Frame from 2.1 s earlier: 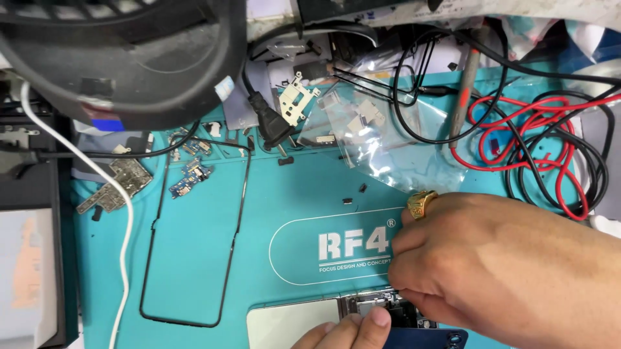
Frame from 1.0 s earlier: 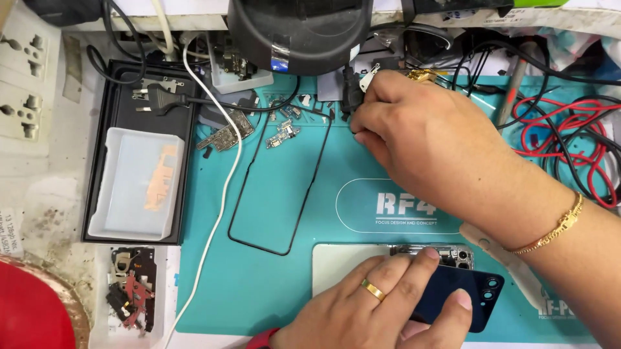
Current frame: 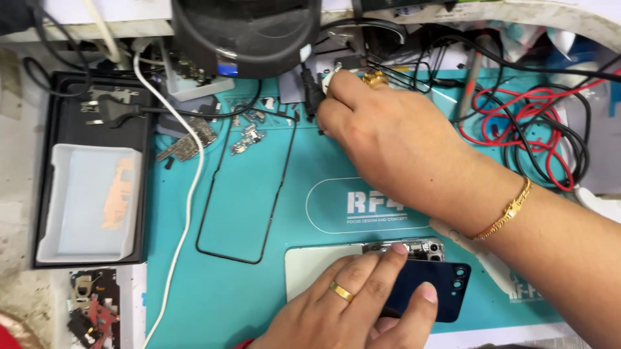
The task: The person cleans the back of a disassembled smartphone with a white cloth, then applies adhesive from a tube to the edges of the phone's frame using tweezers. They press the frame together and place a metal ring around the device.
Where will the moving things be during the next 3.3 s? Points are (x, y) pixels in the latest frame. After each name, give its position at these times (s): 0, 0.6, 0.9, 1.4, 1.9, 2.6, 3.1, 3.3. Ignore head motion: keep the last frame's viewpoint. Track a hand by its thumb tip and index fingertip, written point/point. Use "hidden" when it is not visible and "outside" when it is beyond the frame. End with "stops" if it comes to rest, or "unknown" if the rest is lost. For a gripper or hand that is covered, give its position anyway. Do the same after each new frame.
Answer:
small black phone component: (321, 132) (321, 132) (321, 134) (373, 158) (424, 183) stops
left hand: (418, 287)/(399, 252) (422, 292)/(414, 264) (422, 293)/(429, 281) (418, 289)/(395, 249) (406, 293)/(425, 283) (414, 279)/(397, 240) (422, 284)/(400, 246) (419, 291)/(395, 247)
right hand: (343, 124)/(341, 125) (341, 137)/(331, 134) (347, 141)/(328, 135) (403, 152)/(399, 162) (446, 176)/(442, 173) (450, 180)/(422, 180) (468, 175)/(460, 177) (455, 175)/(441, 169)

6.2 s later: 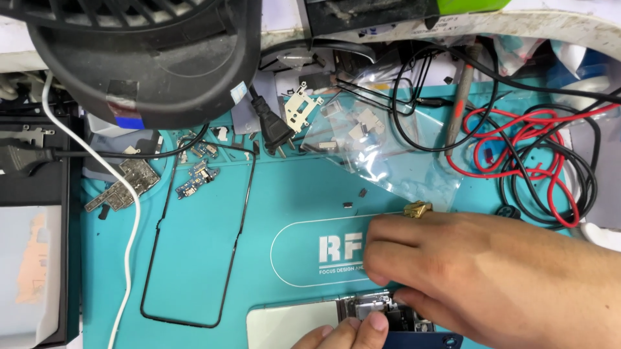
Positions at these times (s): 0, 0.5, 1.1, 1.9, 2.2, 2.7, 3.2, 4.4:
foldable smartphone: hidden hidden (335, 330) (345, 325) (346, 329) (345, 331) (350, 332) (353, 330)
dark phone cover panel: hidden hidden (411, 347) (401, 342) (403, 347) (400, 339) (402, 343) (400, 337)
right hand: (399, 298)/(393, 293) (400, 298)/(397, 292) (408, 291)/(393, 278) outside outside outside outside outside

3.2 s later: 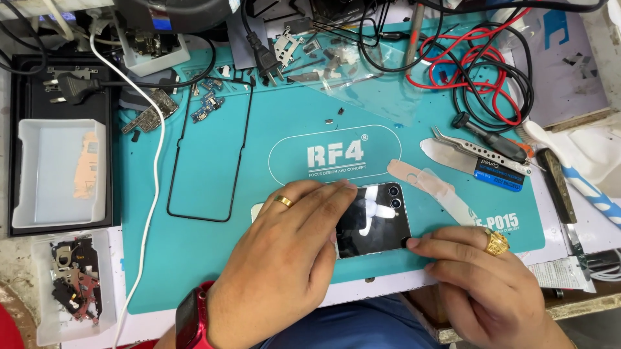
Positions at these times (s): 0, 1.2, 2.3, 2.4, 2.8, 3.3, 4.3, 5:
left hand: (326, 232)/(355, 189) (291, 223)/(324, 184) (348, 284)/(347, 235) (366, 287)/(350, 234) (393, 289)/(349, 236) (370, 280)/(347, 222) (297, 247)/(343, 217) (293, 260)/(336, 218)
right hand: (445, 272)/(431, 272) (391, 288)/(388, 288) (378, 287)/(374, 275) (376, 289)/(371, 271) (387, 279)/(381, 263) (388, 274)/(380, 259) outside (579, 173)/(589, 176)

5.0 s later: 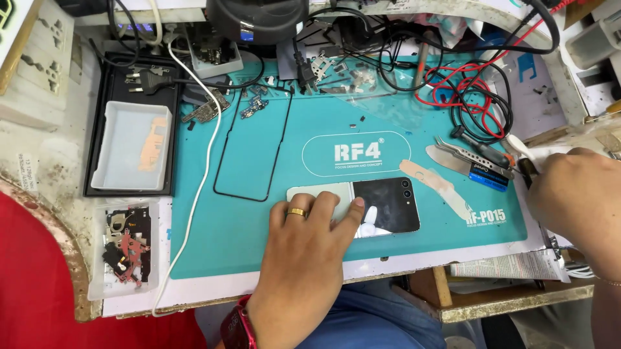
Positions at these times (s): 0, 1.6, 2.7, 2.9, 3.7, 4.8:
white cleaning cloth: hidden (451, 222) (451, 222) (451, 222) (522, 147) (361, 212)
translucent squeeze bottle: hidden (567, 235) outside (584, 187) stops
left hand: (320, 236)/(358, 202) (347, 230)/(362, 203) (329, 222)/(359, 204) (329, 216)/(362, 204) (331, 213)/(359, 204) (323, 212)/(355, 195)
right hand: (551, 184)/(559, 188) (563, 251)/(567, 215) (608, 198)/outside outside/(603, 183) (503, 172)/(521, 173) (394, 233)/(356, 222)

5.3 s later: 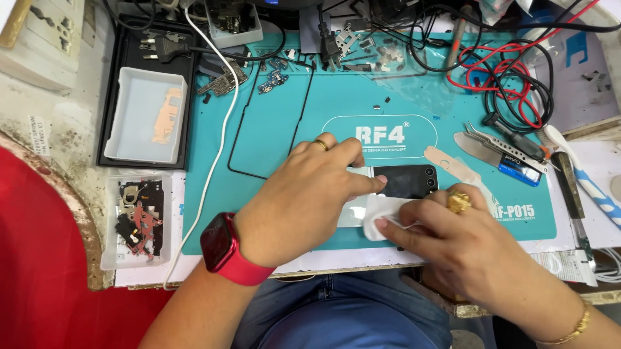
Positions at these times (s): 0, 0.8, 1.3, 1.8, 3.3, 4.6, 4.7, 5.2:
dark phone cover panel: (407, 190) (408, 194) (409, 190) (398, 213) hidden hidden hidden hidden
white cleaning cloth: (385, 215) (321, 228) (404, 213) (384, 175) (294, 185) (292, 175) (287, 180) (292, 195)
left hand: (343, 184)/(384, 184) (344, 183)/(384, 188) (344, 200)/(381, 180) (373, 248)/(378, 202) (394, 271)/(373, 230) (394, 272)/(378, 228) stops
right hand: (418, 244)/(379, 224) (354, 256)/(315, 232) (421, 255)/(400, 217) (420, 210)/(375, 180) (345, 199)/(304, 188) (340, 199)/(301, 173) (337, 206)/(299, 183) (341, 213)/(305, 197)

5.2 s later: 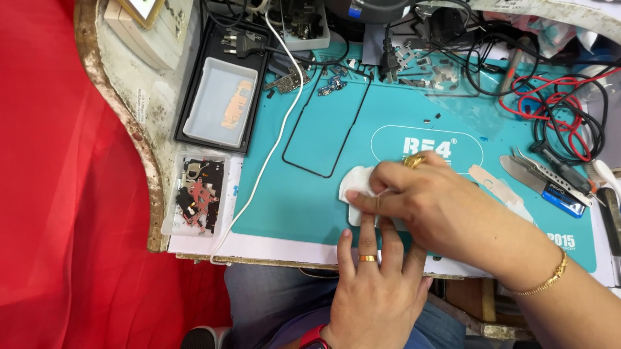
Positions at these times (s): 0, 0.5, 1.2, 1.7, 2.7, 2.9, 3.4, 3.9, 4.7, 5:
foldable smartphone: (411, 204) (414, 203) (420, 203) (420, 203) (420, 203) (420, 202) (423, 198) (434, 179) (415, 201) (416, 200)
dark phone cover panel: hidden (441, 211) (456, 205) (456, 205) (456, 205) (453, 204) (449, 200) hidden hidden hidden
white cleaning cloth: (356, 184) (425, 171) (582, 204) (604, 197) stops
left hand: (422, 278)/(418, 230) (423, 274)/(420, 222) (414, 240)/(425, 229) (403, 239)/(426, 228) (384, 220)/(411, 200) (385, 217)/(411, 200) (413, 226)/(415, 193) (409, 184)/(406, 180) (394, 196)/(391, 155) (393, 195)/(392, 158)
right hand: (381, 213)/(350, 194) (457, 205)/(422, 169) (604, 218)/(608, 203) (453, 242)/(438, 203) (460, 233)/(433, 201) (459, 235)/(434, 202) (455, 229)/(446, 190) (464, 194)/(464, 180) (439, 199)/(440, 170) (448, 195)/(450, 166)

